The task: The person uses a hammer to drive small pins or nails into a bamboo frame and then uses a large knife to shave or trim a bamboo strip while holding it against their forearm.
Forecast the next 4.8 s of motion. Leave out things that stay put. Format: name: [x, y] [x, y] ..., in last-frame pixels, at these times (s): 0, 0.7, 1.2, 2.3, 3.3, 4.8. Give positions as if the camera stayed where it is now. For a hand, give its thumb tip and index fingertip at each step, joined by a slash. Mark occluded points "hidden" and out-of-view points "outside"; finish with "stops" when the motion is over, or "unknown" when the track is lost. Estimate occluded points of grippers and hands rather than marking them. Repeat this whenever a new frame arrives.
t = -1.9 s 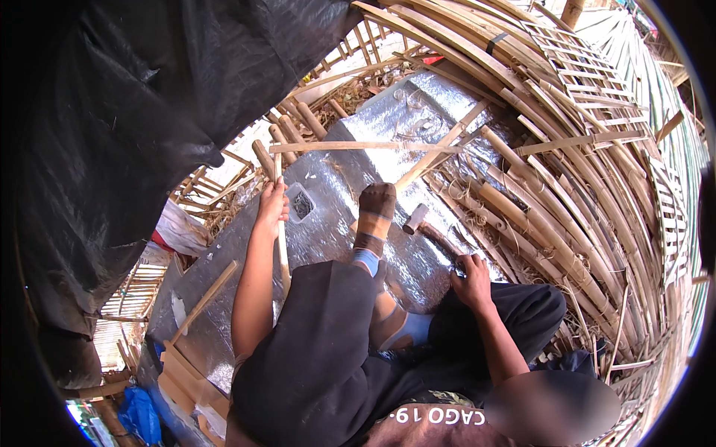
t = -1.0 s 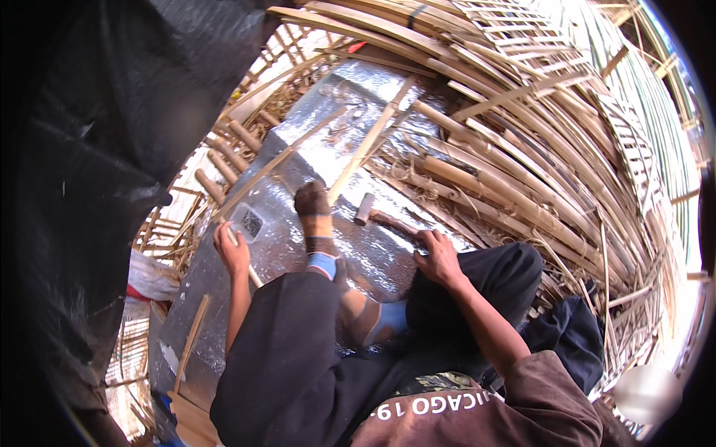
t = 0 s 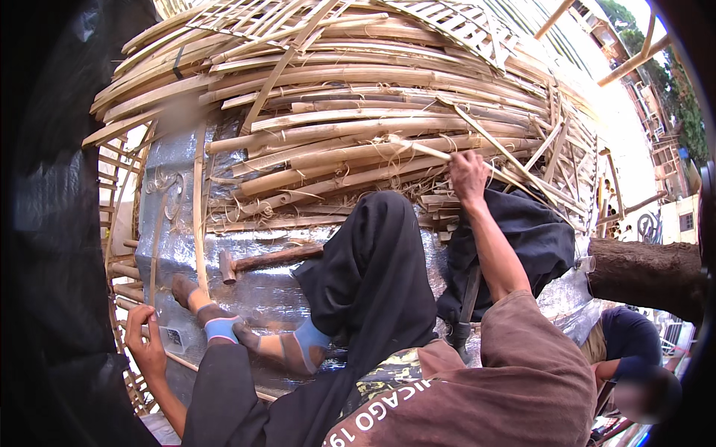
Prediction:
flat bamboo strip: hidden hidden hidden hidden [184, 207] [134, 288]
thin pale bamboo stick: [465, 163] [448, 154] stops
left hand: [149, 318]/[150, 313] [162, 331]/[161, 327] [160, 332]/[160, 329] [163, 315]/[161, 309] [171, 302]/[162, 284] [107, 320]/[114, 311]
right hand: [451, 162]/[452, 158] [431, 214]/[432, 195] [408, 190]/[415, 183] [179, 12]/[184, 25] [251, 115]/[256, 108] [461, 318]/[482, 305]

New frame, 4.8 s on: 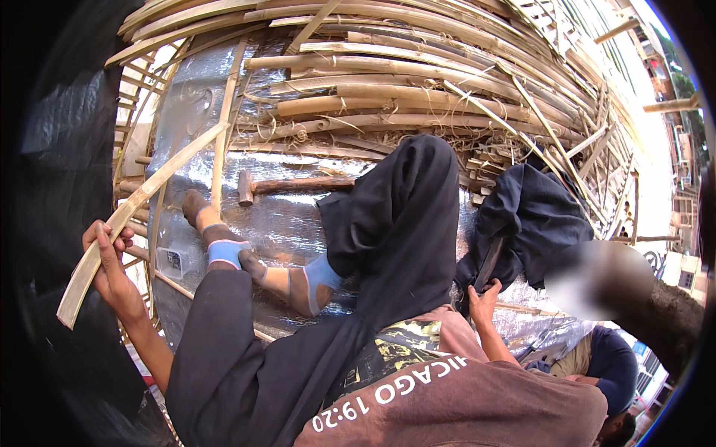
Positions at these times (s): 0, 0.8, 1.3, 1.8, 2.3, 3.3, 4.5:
flat bamboo strip: [136, 199] [109, 179] [129, 95] [122, 127] [106, 135] [107, 179] [101, 176]
large black-handled knife: [488, 266] [517, 262] [401, 123] [248, 131] [232, 137] [122, 170] [103, 179]
left hand: [99, 236]/[109, 225] [72, 168]/[90, 167] [95, 76]/[116, 76] [81, 115]/[95, 121] [67, 125]/[85, 132] [35, 225]/[41, 227] [33, 215]/[45, 221]
right hand: [470, 287]/[492, 280] [500, 316]/[522, 295] [408, 217]/[424, 184] [300, 194]/[307, 163] [282, 199]/[289, 169] [193, 230]/[191, 194] [180, 226]/[174, 196]

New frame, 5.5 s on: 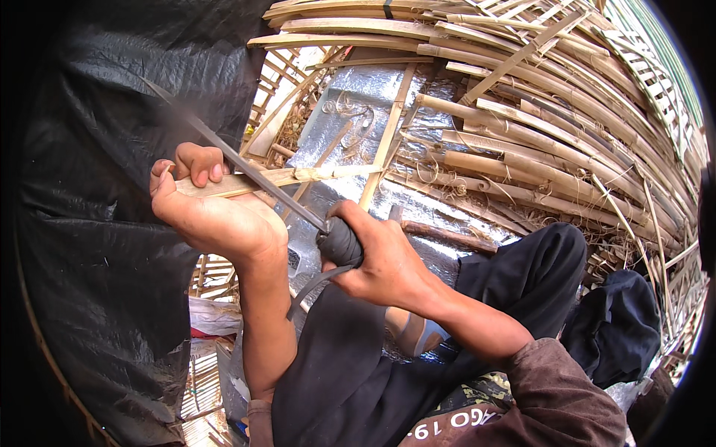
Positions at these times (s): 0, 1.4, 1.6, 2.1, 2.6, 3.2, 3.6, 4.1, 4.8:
flat bamboo strip: [274, 179] [263, 187] [267, 183] [268, 186] [270, 188] [274, 190] [270, 180] [274, 163] [267, 153]
large black-handled knife: [260, 179] [260, 182] [298, 166] [267, 186] [328, 166] [304, 176] [310, 172] [365, 164] [377, 167]
left hand: [162, 168]/[186, 180] [162, 184]/[164, 173] [162, 179]/[162, 167] [159, 187]/[158, 175] [166, 175]/[162, 167] [159, 187]/[160, 167] [158, 166]/[156, 155] [163, 143]/[166, 143] [153, 136]/[167, 130]
right hand: [333, 259]/[341, 226] [335, 265]/[346, 230] [355, 243]/[365, 218] [350, 252]/[359, 226] [374, 229]/[384, 211] [367, 249]/[373, 226] [379, 239]/[387, 219] [401, 220]/[410, 205] [414, 222]/[424, 208]

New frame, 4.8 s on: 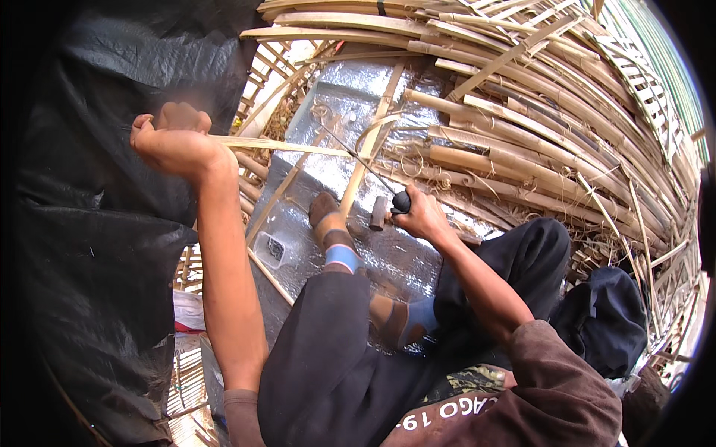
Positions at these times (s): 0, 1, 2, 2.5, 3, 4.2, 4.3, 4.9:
flat bamboo strip: [253, 143] [259, 146] [249, 168] [257, 166] [251, 166] [254, 164] [254, 168] [253, 148]
large black-handled knife: [360, 161] [396, 171] [398, 180] [334, 193] [306, 171] [392, 175] [387, 182] [407, 159]
left hand: [143, 124]/[157, 118] [139, 136]/[159, 153] [130, 174]/[132, 155] [131, 181]/[134, 154] [139, 181]/[140, 146] [142, 177]/[145, 143] [140, 178]/[145, 143] [215, 122]/[221, 111]
right hand: [395, 215]/[406, 202] [429, 206]/[433, 195] [434, 217]/[440, 200] [376, 249]/[381, 225] [360, 248]/[367, 225] [424, 212]/[427, 198] [426, 220]/[428, 205] [437, 223]/[443, 214]

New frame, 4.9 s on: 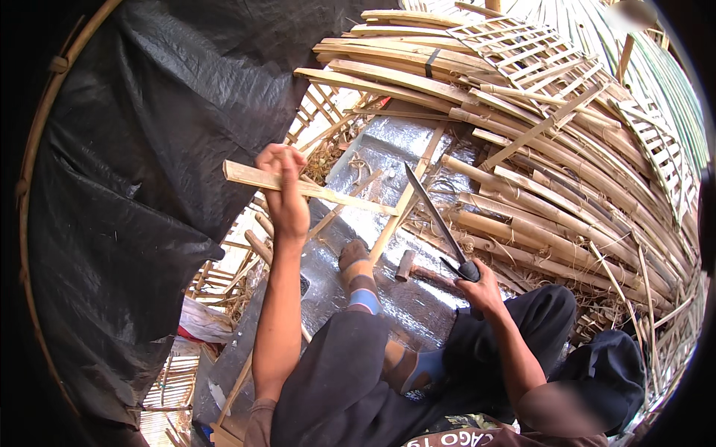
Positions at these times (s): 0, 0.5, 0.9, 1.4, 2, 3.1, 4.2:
flat bamboo strip: [311, 190] [319, 175] [333, 182] [332, 171] [330, 175] [294, 214] [319, 205]
large black-handled knife: [439, 220] [441, 217] [363, 165] [337, 180] [353, 197] [317, 234] [345, 222]
left hand: [282, 160]/[286, 150] [361, 178]/[353, 180] [366, 192]/[353, 194] [371, 187]/[357, 191] [367, 195]/[341, 174] [198, 195]/[233, 192] [215, 160]/[235, 182]
right hand: [458, 282]/[464, 274] [458, 293]/[469, 285] [392, 292]/[410, 257] [374, 307]/[392, 263] [376, 296]/[398, 265] [367, 331]/[377, 295] [387, 303]/[392, 273]

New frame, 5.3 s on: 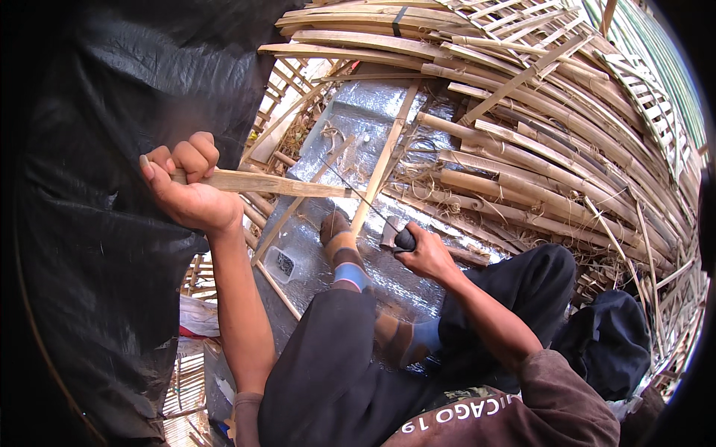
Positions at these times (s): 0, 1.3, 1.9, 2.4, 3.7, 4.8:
flat bamboo strip: [263, 183] [266, 161] [274, 167] [252, 165] [266, 192] [259, 198]
large black-handled knife: [364, 199] [412, 195] [428, 199] [423, 202] [294, 205] [296, 198]
left hand: [141, 156]/[172, 172] [288, 152]/[285, 143] [294, 166]/[291, 170] [272, 159]/[284, 169] [153, 197]/[202, 179] [154, 210]/[189, 208]
right hand: [397, 254]/[404, 238] [443, 254]/[449, 240] [454, 264]/[460, 256] [450, 267]/[459, 258] [352, 299]/[356, 262] [355, 275]/[359, 246]

